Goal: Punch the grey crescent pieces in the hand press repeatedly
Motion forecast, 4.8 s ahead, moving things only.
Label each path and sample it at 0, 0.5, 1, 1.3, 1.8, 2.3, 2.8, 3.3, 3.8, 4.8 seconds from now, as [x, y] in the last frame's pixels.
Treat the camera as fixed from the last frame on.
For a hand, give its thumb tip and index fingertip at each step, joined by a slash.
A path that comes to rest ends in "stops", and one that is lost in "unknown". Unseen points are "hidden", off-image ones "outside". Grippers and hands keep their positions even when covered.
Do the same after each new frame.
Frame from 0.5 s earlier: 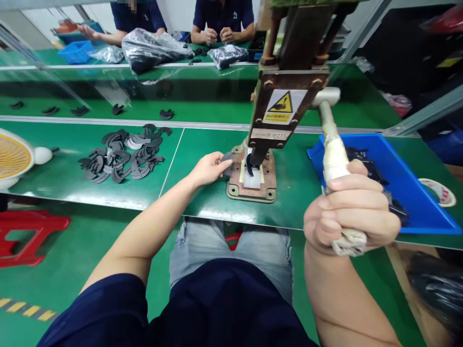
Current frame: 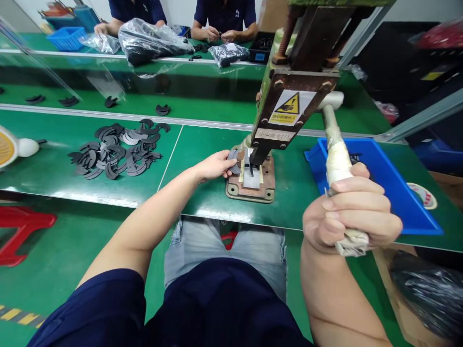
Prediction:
tape-wrapped press lever: [338, 161] [339, 161] [338, 162] [338, 159] [442, 65] [432, 73] stops
grey crescent piece: [251, 164] [251, 164] [251, 164] [251, 164] [251, 164] [252, 204] [238, 206] [243, 206] [247, 213] [214, 110]
grey crescent piece: [234, 161] [242, 162] [242, 164] [242, 164] [240, 165] [232, 205] [228, 207] [237, 208] [241, 211] [214, 106]
small black plastic clip: [253, 166] [253, 166] [253, 166] [253, 166] [253, 166] [256, 203] [249, 206] [249, 208] [252, 214] hidden
left hand: [242, 161]/[236, 162] [248, 162]/[240, 165] [248, 165]/[241, 167] [250, 165]/[242, 167] [246, 164]/[239, 169] [244, 204]/[234, 206] [242, 207]/[231, 209] [244, 209]/[231, 217] [249, 212]/[237, 209] [219, 155]/[214, 155]
right hand: [332, 222]/[330, 219] [331, 224]/[334, 221] [329, 222]/[343, 225] [329, 224]/[335, 221] unknown

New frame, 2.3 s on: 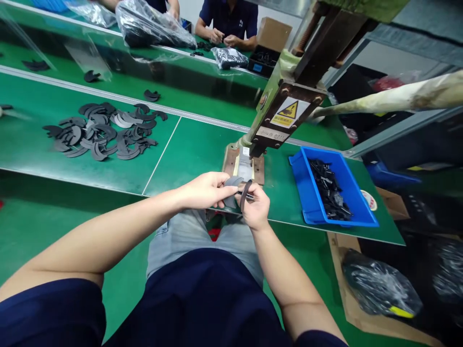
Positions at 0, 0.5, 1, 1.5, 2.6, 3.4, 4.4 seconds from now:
grey crescent piece: [245, 195] [233, 195] [241, 195] [247, 201] [218, 103] stops
grey crescent piece: [231, 191] [230, 195] [242, 196] [251, 197] [219, 100] stops
small black plastic clip: [247, 195] [241, 197] [241, 198] [243, 204] hidden hidden hidden
small black plastic clip: hidden hidden hidden hidden hidden [335, 195] [241, 202]
left hand: [243, 190]/[232, 193] [239, 194]/[228, 196] [241, 195]/[229, 202] [246, 198]/[233, 196] [216, 149]/[211, 148] [212, 169]/[207, 164] [240, 205]/[244, 200]
right hand: [234, 195]/[239, 191] [238, 202]/[238, 196] [240, 203]/[240, 199] [244, 207]/[245, 202] unknown

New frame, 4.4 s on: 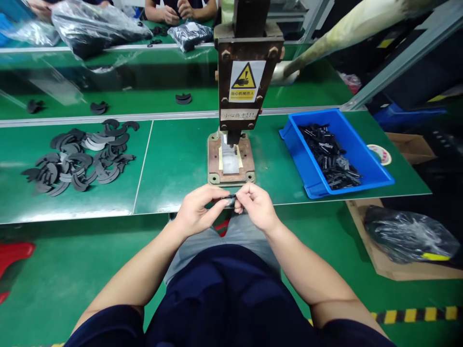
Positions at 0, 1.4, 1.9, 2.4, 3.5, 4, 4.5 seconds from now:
tape-wrapped press lever: [354, 27] hidden hidden [299, 127] [298, 133] [302, 130] [301, 127]
grey crescent piece: hidden hidden [97, 177] [116, 168] [224, 152] [228, 151] [228, 151]
small black plastic clip: [231, 197] [230, 151] stops
left hand: [226, 203]/[230, 196] [214, 158]/[220, 152] [115, 176]/[106, 173] [134, 167]/[118, 174] [235, 150]/[225, 147] [164, 160]/[163, 156] [116, 158]/[119, 148]

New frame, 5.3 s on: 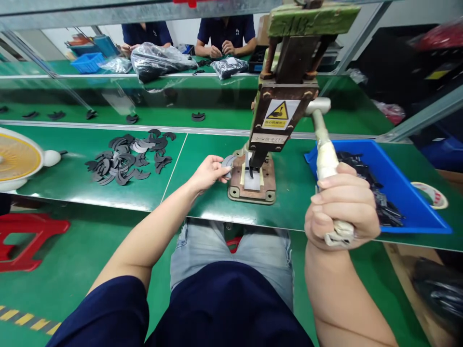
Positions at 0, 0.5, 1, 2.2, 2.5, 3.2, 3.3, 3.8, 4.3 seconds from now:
tape-wrapped press lever: [327, 159] [327, 158] [327, 159] [328, 160] [343, 144] [414, 68] stops
grey crescent piece: [251, 169] [251, 169] [251, 169] [251, 169] [251, 169] [258, 201] [255, 201] [242, 204] [233, 189]
grey crescent piece: [228, 166] [240, 169] [242, 164] [242, 167] [241, 167] [229, 204] [227, 205] [231, 205] [227, 187]
small black plastic clip: [253, 170] [253, 170] [253, 170] [253, 170] [253, 170] [264, 200] [262, 200] [253, 204] [247, 189]
left hand: [235, 167]/[225, 163] [250, 162]/[240, 167] [250, 163]/[239, 165] [251, 165]/[241, 167] [249, 164]/[239, 167] [250, 197]/[234, 199] [250, 197]/[233, 199] [242, 204]/[233, 199] [232, 182]/[223, 188]
right hand: [318, 212]/[318, 212] [318, 212]/[318, 212] [317, 211]/[318, 213] [318, 214]/[328, 215] unknown

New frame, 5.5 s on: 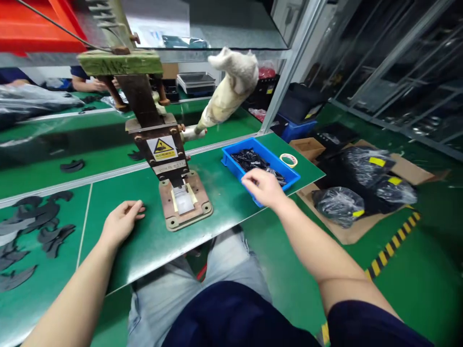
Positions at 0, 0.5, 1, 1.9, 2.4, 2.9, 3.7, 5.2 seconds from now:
tape-wrapped press lever: [221, 104] [221, 104] [221, 104] [221, 104] [221, 104] [219, 130] [217, 164] [214, 168]
small black plastic clip: hidden hidden [221, 195] [179, 253] [165, 211] [176, 191] stops
left hand: [142, 201]/[142, 205] [131, 211]/[133, 220] [152, 223]/[147, 215] [178, 261]/[178, 254] [168, 212]/[164, 211] [173, 193]/[178, 192] [79, 217]/[76, 212] [107, 219]/[108, 213]
right hand: [242, 182]/[244, 183] [254, 168]/[259, 163] [226, 195]/[228, 199] [189, 253]/[182, 249] [213, 185]/[206, 165] unknown

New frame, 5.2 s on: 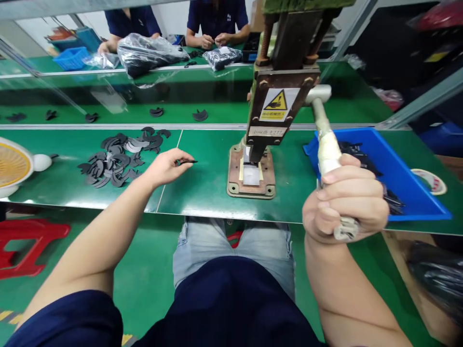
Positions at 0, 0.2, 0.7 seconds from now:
grey crescent piece: [186, 161] [214, 171] [240, 159]
left hand: [191, 165]/[192, 161] [214, 173]/[213, 171] [249, 160]/[235, 164]

